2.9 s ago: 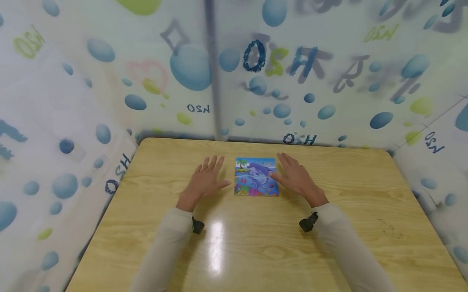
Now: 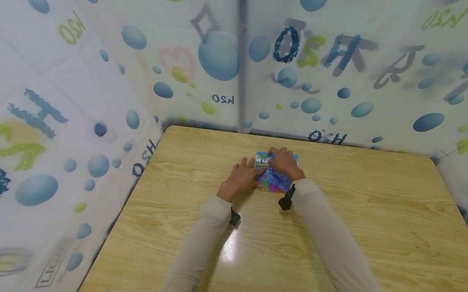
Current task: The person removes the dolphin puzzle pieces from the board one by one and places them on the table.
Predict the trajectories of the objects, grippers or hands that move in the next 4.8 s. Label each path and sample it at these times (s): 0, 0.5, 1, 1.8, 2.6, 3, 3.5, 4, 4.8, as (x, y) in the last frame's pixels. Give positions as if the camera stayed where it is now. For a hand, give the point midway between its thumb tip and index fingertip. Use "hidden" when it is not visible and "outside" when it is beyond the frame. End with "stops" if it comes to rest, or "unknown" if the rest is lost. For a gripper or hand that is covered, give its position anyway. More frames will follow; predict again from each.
palm tree corner puzzle piece: (263, 158) (263, 158) (264, 157) (291, 156) (320, 165) stops
right hand: (264, 158) (265, 156) (264, 155) (292, 151) (322, 160) (320, 163) (318, 162) (319, 161) (284, 161)

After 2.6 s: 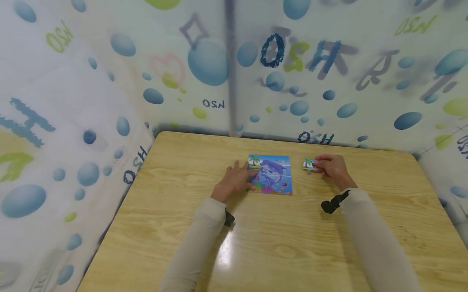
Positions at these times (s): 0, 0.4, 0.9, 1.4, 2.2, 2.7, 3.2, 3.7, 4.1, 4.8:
right hand: (311, 160) (309, 163) (308, 162) (308, 161) (275, 163) (269, 164) (269, 163) (269, 163) (271, 160) (272, 157)

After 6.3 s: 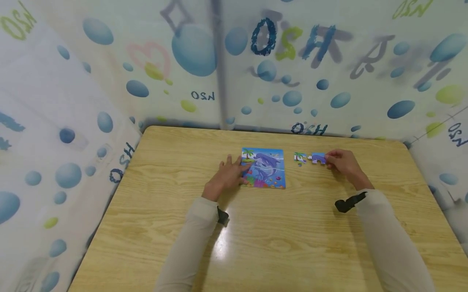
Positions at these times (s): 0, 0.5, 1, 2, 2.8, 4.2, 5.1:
right hand: (322, 156) (322, 158) (321, 159) (317, 153) (275, 155) (273, 157) (283, 150)

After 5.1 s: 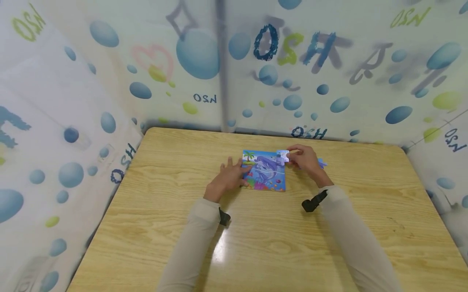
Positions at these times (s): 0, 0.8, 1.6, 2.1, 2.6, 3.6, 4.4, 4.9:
blue sky corner puzzle piece: (282, 157) (310, 159) (334, 162) (333, 164) (332, 165) hidden (332, 164) (332, 164)
right hand: (283, 152) (312, 154) (335, 158) (334, 160) (333, 161) (318, 156) (286, 158) (263, 163)

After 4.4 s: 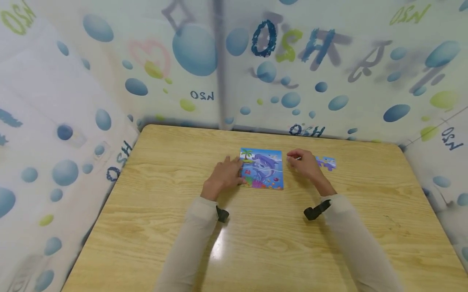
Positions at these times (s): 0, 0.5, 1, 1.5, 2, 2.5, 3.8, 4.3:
shoreline and water puzzle piece: (248, 165) (248, 165) (248, 165) (248, 166) (248, 166) (248, 164) (257, 163) (277, 166)
right hand: (284, 156) (261, 161) (249, 165) (248, 166) (248, 165) (249, 163) (259, 157) (278, 162)

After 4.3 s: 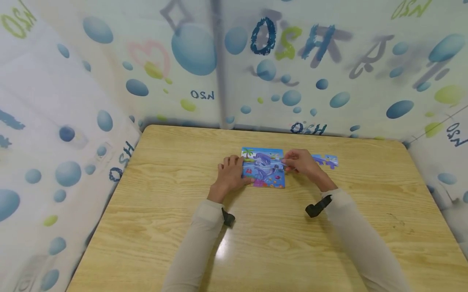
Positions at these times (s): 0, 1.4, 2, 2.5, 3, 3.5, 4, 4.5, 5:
shoreline and water puzzle piece: (278, 165) (299, 168) stops
right hand: (279, 161) (303, 170) (303, 171) (287, 164) (267, 163) (260, 165) (260, 166) (260, 163) (263, 159)

